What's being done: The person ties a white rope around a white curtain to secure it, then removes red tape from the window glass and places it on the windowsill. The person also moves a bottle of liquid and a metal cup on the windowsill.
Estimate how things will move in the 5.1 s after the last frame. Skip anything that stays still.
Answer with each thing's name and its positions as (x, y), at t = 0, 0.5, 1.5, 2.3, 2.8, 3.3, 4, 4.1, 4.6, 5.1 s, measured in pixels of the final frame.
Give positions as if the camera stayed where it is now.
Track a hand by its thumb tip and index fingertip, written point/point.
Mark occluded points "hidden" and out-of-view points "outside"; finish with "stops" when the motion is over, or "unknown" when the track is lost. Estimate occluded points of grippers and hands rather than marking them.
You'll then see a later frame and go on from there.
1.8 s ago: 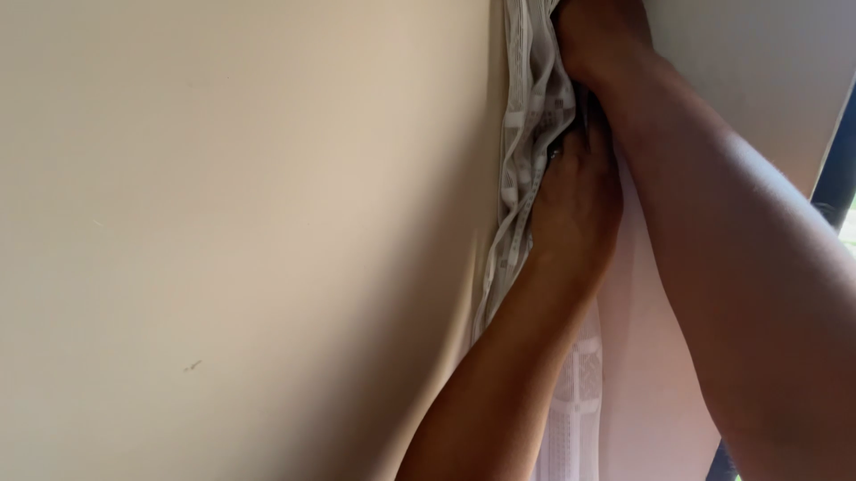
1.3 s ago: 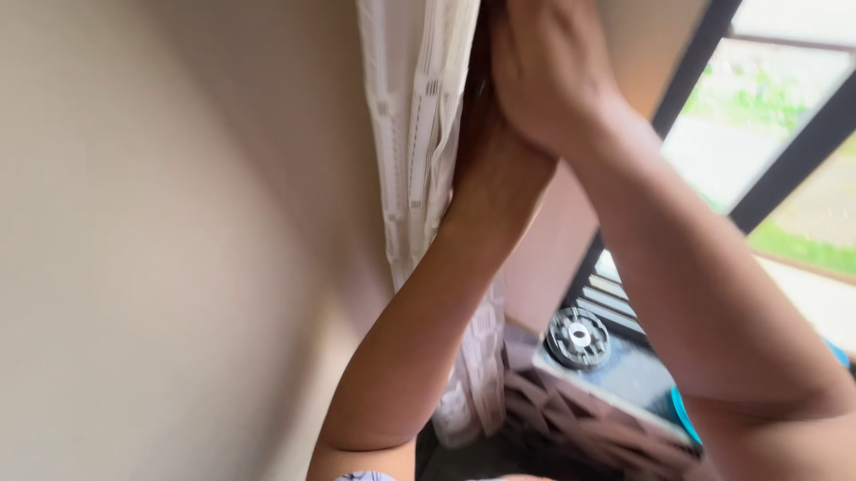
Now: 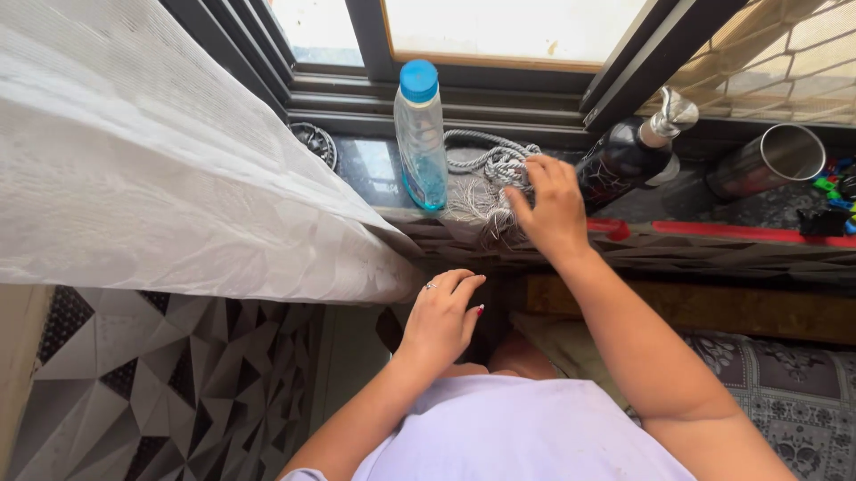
white tasseled rope: (498, 174) (548, 192) (603, 272) (591, 299) (558, 297) (522, 298) (421, 335) (424, 331) (442, 313) (452, 310)
left hand: (477, 311)/(480, 280) (517, 383)/(516, 367) (530, 238)/(548, 243) (578, 312)/(591, 281) (546, 299)/(536, 283) (492, 297)/(484, 278) (388, 318)/(390, 313) (381, 313)/(384, 313) (403, 299)/(407, 294) (442, 281)/(446, 278)
right hand: (509, 191)/(526, 164) (592, 189)/(591, 184) (688, 277)/(670, 274) (630, 299)/(590, 273) (624, 303)/(626, 286) (606, 275)/(612, 283) (577, 306)/(568, 299) (613, 312)/(599, 305) (668, 293)/(675, 275) (501, 329)/(499, 278)

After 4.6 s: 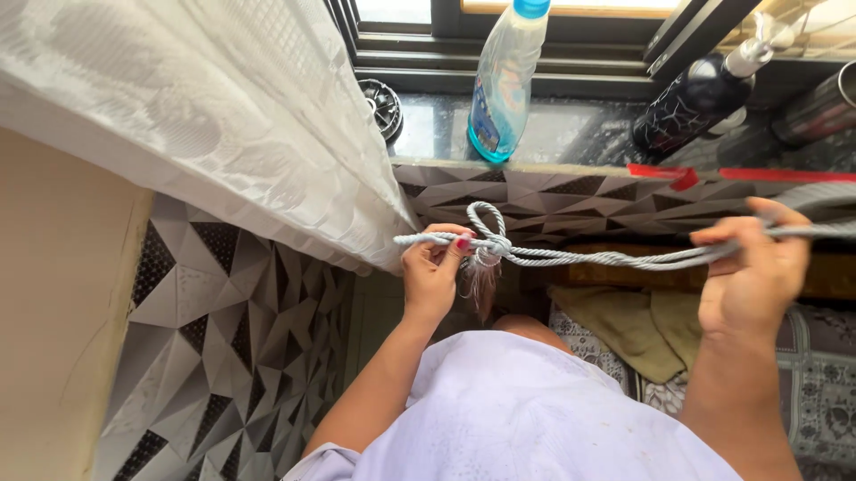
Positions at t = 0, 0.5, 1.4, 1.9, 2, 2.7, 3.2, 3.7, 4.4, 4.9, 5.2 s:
white tasseled rope: (506, 250) (520, 241) (519, 226) (535, 257) (536, 263) (536, 232) (561, 224) (559, 239) (538, 263) (565, 252) (567, 259)
left hand: (467, 238)/(469, 234) (510, 215)/(512, 214) (520, 196)/(501, 172) (527, 233)/(524, 228) (528, 237)/(522, 233) (530, 210)/(522, 218) (532, 214)/(522, 220) (553, 232)/(553, 229) (535, 295)/(519, 269) (530, 235)/(526, 231) (527, 273)/(510, 257)
right hand: (739, 227)/(747, 209) (570, 258)/(568, 211) (526, 248)/(523, 226) (540, 258)/(534, 242) (541, 263)/(534, 248) (542, 245)/(546, 228) (590, 216)/(591, 209) (550, 251)/(559, 222) (544, 276)/(546, 256) (580, 252)/(565, 246) (585, 275)/(571, 259)

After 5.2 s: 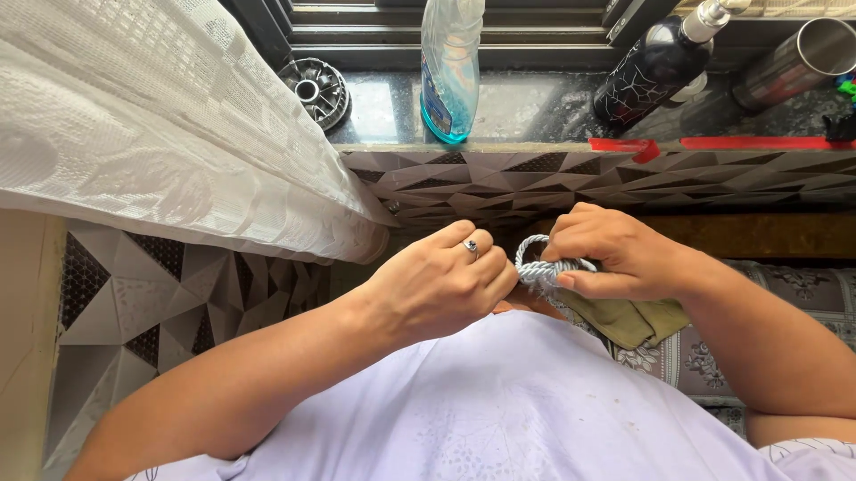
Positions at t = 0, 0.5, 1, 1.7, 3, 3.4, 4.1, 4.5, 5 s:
white tasseled rope: (542, 271) (564, 286) (596, 275) (573, 255) (559, 276) (536, 272) (550, 270) (563, 258) (544, 253)
left hand: (501, 292)/(482, 277) (461, 284)/(454, 288) (434, 273)/(424, 271) (494, 243)/(494, 242) (526, 273)/(538, 257) (496, 261)/(514, 239) (530, 255)/(512, 252) (514, 278)/(495, 281) (515, 274)/(527, 248)
right hand: (561, 284)/(546, 267) (610, 295)/(601, 285) (647, 284)/(631, 292) (584, 244)/(581, 266) (563, 274)/(597, 264) (555, 270)/(559, 255) (560, 238)/(555, 239) (569, 236)/(548, 257) (567, 245)/(560, 239)

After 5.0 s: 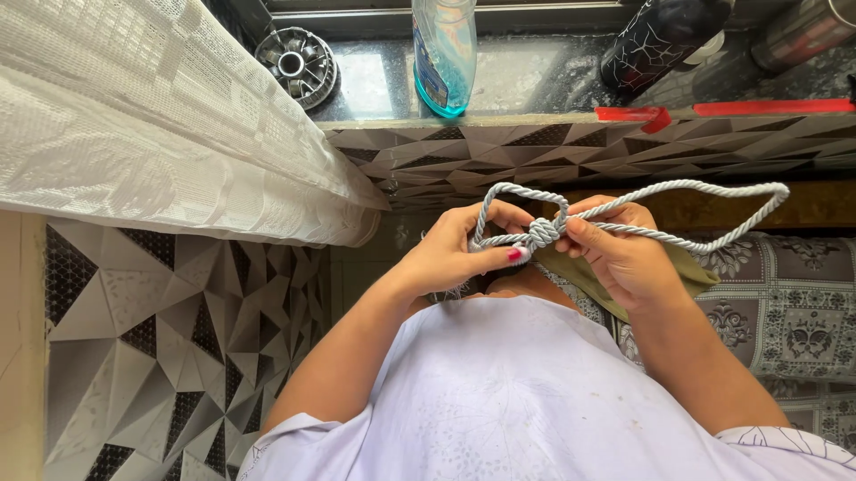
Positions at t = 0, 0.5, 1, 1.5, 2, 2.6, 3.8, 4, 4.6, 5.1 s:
white tasseled rope: (548, 231) (505, 210) (495, 205) (503, 203) (510, 201) (546, 223) (536, 222) (548, 234) (528, 224) (535, 231)
left hand: (517, 255)/(530, 227) (503, 206)/(508, 201) (496, 200)/(509, 192) (501, 200)/(515, 196) (507, 194)/(524, 192) (549, 228)/(559, 221) (551, 228)/(558, 227) (561, 235)/(571, 241) (532, 212)/(544, 214) (541, 214)/(548, 219)
right hand: (573, 223)/(565, 216) (523, 244)/(529, 228) (515, 232)/(520, 232) (527, 241)/(530, 246) (538, 292)/(545, 294) (579, 188)/(557, 196) (563, 266)/(556, 281) (568, 288)/(562, 290) (561, 338)/(564, 337) (598, 385)/(612, 383)

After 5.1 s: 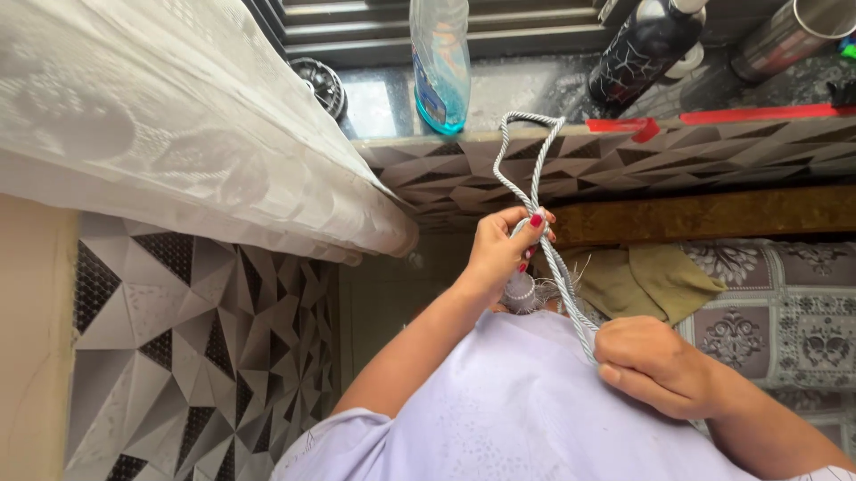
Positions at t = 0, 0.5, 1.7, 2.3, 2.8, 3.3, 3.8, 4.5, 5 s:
white tasseled rope: (538, 227) (528, 244) (432, 236) (350, 224) (355, 235) (351, 245) (320, 236) (363, 241) (358, 212)
left hand: (543, 211)/(550, 217) (529, 242)/(542, 234) (438, 234)/(452, 228) (298, 253)/(320, 224) (290, 252)/(314, 257) (296, 256)/(303, 252) (241, 244)/(246, 249) (280, 213)/(282, 216) (274, 206)/(282, 212)
right hand: (603, 371)/(617, 370) (663, 200)/(661, 189) (482, 220)/(469, 238) (420, 84)/(401, 124) (400, 84)/(419, 142) (340, 148)/(323, 131) (395, 274)/(367, 239) (472, 200)/(469, 194) (440, 272)/(438, 250)

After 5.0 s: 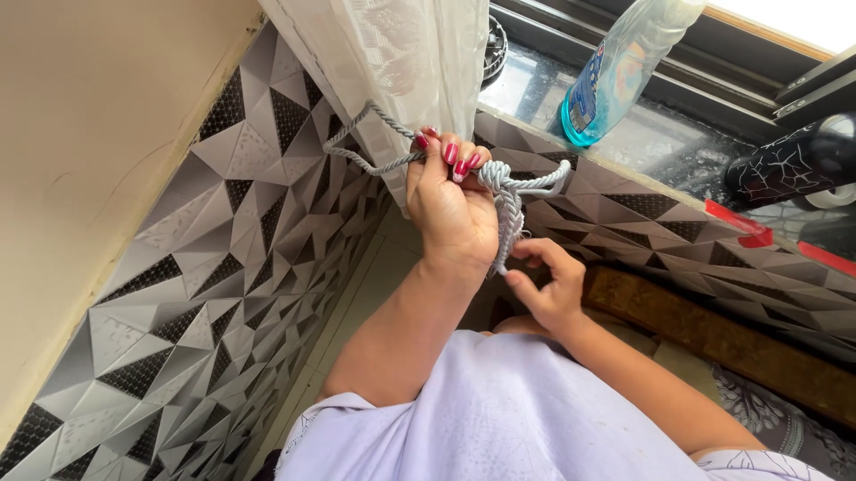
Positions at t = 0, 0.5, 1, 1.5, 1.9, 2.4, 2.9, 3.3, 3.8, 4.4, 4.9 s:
white tasseled rope: (495, 178) (479, 180) (513, 182) (503, 195) (492, 194) (483, 187) (485, 189) (495, 198) (493, 208) (516, 187) (552, 213)
black-framed sliding window pane: (776, 24) (776, 24) (776, 24) (776, 24) (776, 24) (776, 24) outside outside outside outside outside
left hand: (429, 132)/(435, 140) (410, 130)/(421, 134) (455, 119)/(462, 121) (449, 129)/(459, 136) (440, 140)/(449, 144) (427, 143)/(439, 147) (437, 150)/(445, 152) (446, 157)/(451, 161) (448, 165)/(453, 170) (466, 147)/(474, 150) (554, 201)/(551, 187)
right hand: (510, 271)/(520, 251) (548, 276)/(563, 254) (676, 313)/(663, 299) outside (750, 2)/(739, 6) (652, 17)/(647, 23) outside outside outside (534, 221)/(530, 202) (591, 219)/(567, 231)

